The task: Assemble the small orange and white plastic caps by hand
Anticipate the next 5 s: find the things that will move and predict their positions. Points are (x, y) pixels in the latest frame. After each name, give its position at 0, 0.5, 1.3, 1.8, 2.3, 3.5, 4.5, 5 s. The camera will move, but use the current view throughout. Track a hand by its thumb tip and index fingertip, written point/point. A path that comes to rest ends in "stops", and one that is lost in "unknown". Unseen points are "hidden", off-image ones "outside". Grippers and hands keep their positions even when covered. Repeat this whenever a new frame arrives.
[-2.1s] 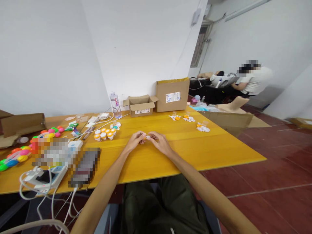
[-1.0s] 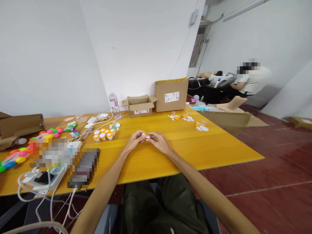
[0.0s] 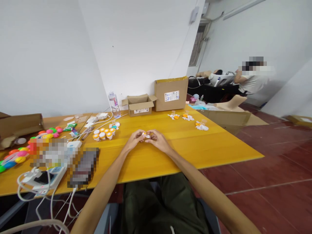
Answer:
orange and white cap assembly: (146, 136) (146, 136) (145, 136) (145, 136) (144, 136) (145, 137) (144, 137) (131, 134)
left hand: (147, 136)/(146, 135) (147, 136)/(146, 135) (147, 137)/(147, 134) (147, 137)/(146, 135) (147, 137)/(146, 134) (147, 138)/(148, 135) (148, 139)/(148, 137) (131, 136)/(134, 133)

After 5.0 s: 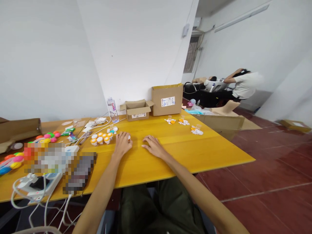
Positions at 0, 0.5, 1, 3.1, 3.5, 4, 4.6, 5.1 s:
orange and white cap assembly: (128, 138) (115, 135) (115, 138) stops
teal plastic disc: (112, 131) (112, 131) (112, 131) hidden (129, 134) (139, 140) stops
left hand: (129, 140)/(132, 138) (119, 141)/(125, 132) (132, 137)/(137, 134) (129, 135)/(130, 129) (129, 135)/(130, 130) (132, 137)/(135, 135) (135, 141)/(138, 141) (133, 141)/(136, 139)
right hand: (142, 146)/(142, 143) (142, 145)/(142, 143) (136, 137)/(136, 133) unknown

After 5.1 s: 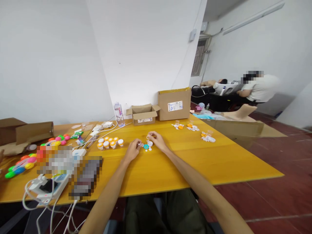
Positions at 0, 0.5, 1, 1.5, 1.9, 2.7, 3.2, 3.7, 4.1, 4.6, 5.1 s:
teal plastic disc: (146, 147) (146, 147) (146, 147) (146, 146) (147, 144) (151, 149) (150, 153) stops
left hand: (139, 146)/(142, 144) (138, 144)/(140, 143) (144, 146)/(147, 146) (145, 147)/(147, 148) (145, 146)/(146, 148) (150, 150)/(149, 152) (150, 156)/(150, 153) (150, 157)/(151, 153) (150, 157)/(151, 152) (145, 150)/(147, 150) (145, 151)/(147, 152)
right hand: (147, 136)/(147, 136) (152, 139)/(152, 137) (154, 144)/(151, 144) (150, 149)/(148, 151) (149, 151)/(148, 151) (151, 158)/(152, 155) (153, 153)/(154, 152) (152, 153)/(154, 154) (152, 153)/(153, 154) (153, 148)/(149, 148) (150, 147)/(148, 149)

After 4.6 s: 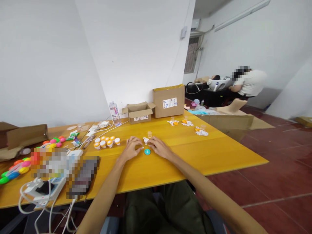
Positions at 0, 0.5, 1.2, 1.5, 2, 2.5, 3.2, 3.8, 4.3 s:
left hand: (142, 148)/(143, 148) (142, 148)/(144, 149) (142, 150)/(143, 150) (144, 148)/(144, 149) (147, 149)/(147, 151) stops
right hand: (150, 146)/(145, 146) (147, 145)/(144, 146) (149, 145)/(146, 147) (148, 144)/(147, 146) (147, 148)/(148, 150) (147, 150)/(148, 152) stops

